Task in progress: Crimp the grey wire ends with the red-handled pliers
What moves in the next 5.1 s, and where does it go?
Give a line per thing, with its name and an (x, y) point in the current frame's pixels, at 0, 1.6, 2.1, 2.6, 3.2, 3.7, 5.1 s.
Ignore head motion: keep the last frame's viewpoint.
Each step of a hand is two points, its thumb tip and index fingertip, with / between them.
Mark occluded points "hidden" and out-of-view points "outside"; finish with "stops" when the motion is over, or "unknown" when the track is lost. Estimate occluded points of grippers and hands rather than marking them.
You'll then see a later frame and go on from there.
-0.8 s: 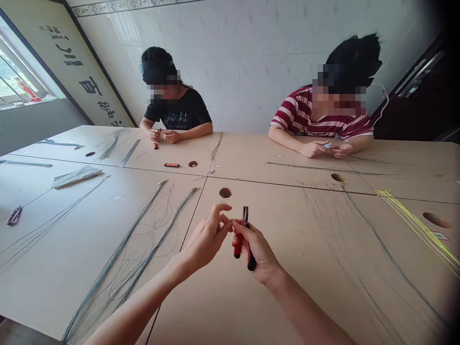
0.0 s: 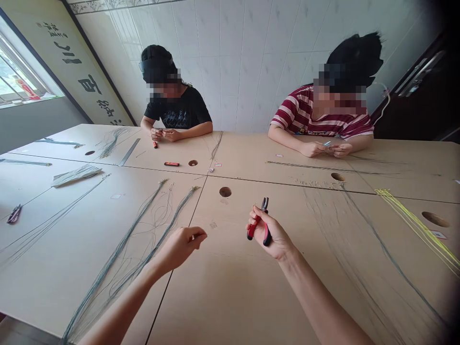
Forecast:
red-handled pliers: (260, 221) (373, 192) (334, 189) (293, 203) (277, 214) stops
single grey wire: (226, 226) (261, 245) (251, 254) (255, 276) (254, 268) (251, 272) (248, 271)
left hand: (207, 236)/(204, 246) (174, 330)/(171, 336) unknown
right hand: (253, 206)/(257, 210) (369, 175)/(377, 177) (334, 173)/(336, 180) (283, 191)/(288, 204) (261, 207)/(266, 219) (256, 208)/(262, 218) (256, 208)/(260, 216)

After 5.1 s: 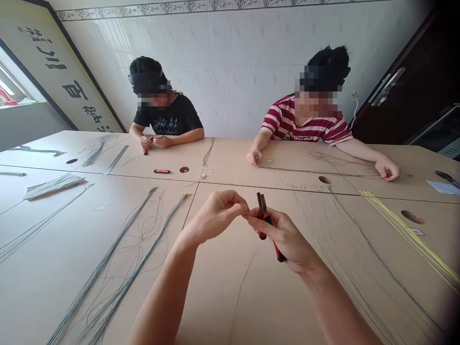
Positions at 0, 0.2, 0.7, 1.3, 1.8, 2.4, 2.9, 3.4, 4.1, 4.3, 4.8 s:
right hand: (247, 216)/(251, 224) (248, 216)/(253, 225) (253, 214)/(257, 222) (254, 213)/(259, 222) (254, 213)/(259, 223) (255, 213)/(259, 222) (257, 215)/(260, 224) (253, 216)/(254, 223) (253, 216)/(256, 225) (254, 216)/(258, 227) (253, 217)/(260, 229)

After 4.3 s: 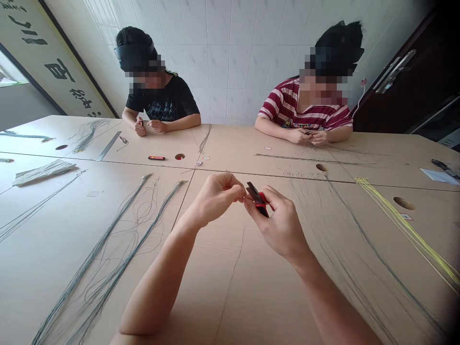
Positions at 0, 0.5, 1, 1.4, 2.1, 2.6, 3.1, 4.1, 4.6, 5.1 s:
red-handled pliers: (258, 201) (258, 203) (259, 201) (271, 202) (272, 199) (274, 195) (274, 195) (276, 195) (272, 197) (281, 195)
single grey wire: (236, 268) (235, 266) (236, 267) (239, 260) stops
left hand: (240, 192)/(245, 196) (241, 193)/(244, 198) (242, 193)/(246, 199) (243, 185)/(246, 188) (252, 188)/(251, 192) (256, 187)/(255, 194) (254, 188)/(254, 195) (255, 186)/(255, 192) (253, 187)/(254, 194) (257, 193)/(256, 197)
right hand: (247, 198)/(251, 209) (247, 199)/(253, 211) (246, 199)/(250, 208) (249, 199)/(253, 207) (251, 194)/(251, 196) (254, 191)/(256, 200) (255, 192)/(259, 199) (257, 191)/(262, 200) (254, 194)/(257, 201) (259, 192)/(262, 201)

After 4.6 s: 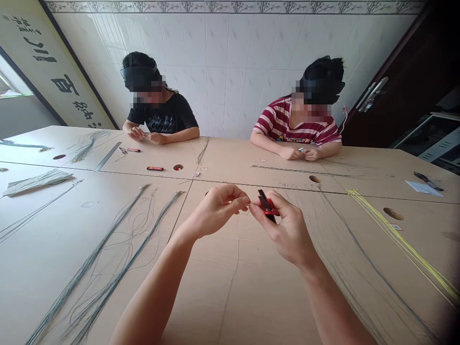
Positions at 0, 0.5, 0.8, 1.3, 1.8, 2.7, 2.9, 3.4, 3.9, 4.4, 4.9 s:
red-handled pliers: (268, 208) (276, 206) (274, 206) (275, 206) (278, 205) (280, 203) (280, 203) (281, 202) (276, 204) stops
right hand: (251, 205)/(255, 212) (255, 202)/(259, 212) (253, 205)/(252, 205) (256, 203)/(257, 210) (259, 202)/(258, 205) (263, 199)/(261, 199) (261, 200)/(261, 202) (261, 199)/(263, 204) (258, 198)/(256, 202) (259, 197)/(258, 205) (260, 195)/(261, 201)

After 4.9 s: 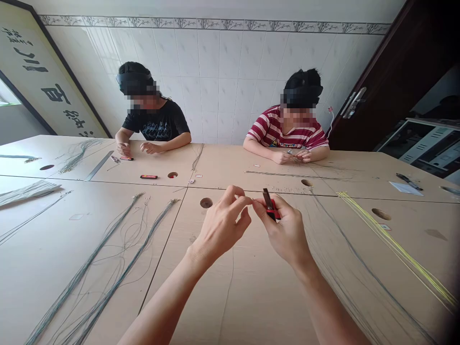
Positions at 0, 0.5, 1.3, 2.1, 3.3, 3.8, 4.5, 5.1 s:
left hand: (242, 209)/(252, 208) (245, 205)/(250, 198) (245, 202)/(240, 211) (245, 204)/(243, 209) (249, 204)/(245, 209) stops
right hand: (254, 201)/(255, 207) (254, 203)/(256, 211) (252, 206)/(258, 215) stops

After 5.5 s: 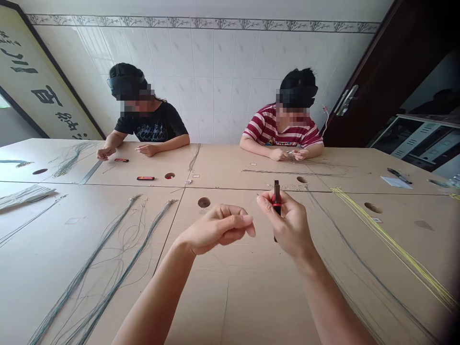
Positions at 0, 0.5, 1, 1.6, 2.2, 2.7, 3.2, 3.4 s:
red-handled pliers: (277, 203) (275, 203) (286, 198) (268, 166) (250, 186) (234, 196) (246, 172) (247, 173)
single grey wire: (228, 289) (228, 185) (227, 183) (238, 202) (233, 184) (208, 190) (228, 187) (233, 192)
left hand: (254, 217)/(251, 237) (171, 161)/(177, 169) (157, 161)/(173, 152) (238, 183)/(252, 198) (220, 179)/(223, 207) (181, 160)/(194, 160) (230, 185)/(239, 212) (237, 194)/(242, 226)
right hand: (260, 198)/(263, 208) (260, 194)/(263, 207) (271, 191)/(269, 197) (258, 155)/(258, 162) (240, 175)/(242, 184) (221, 191)/(224, 202) (231, 168)/(234, 178) (235, 169)/(238, 179)

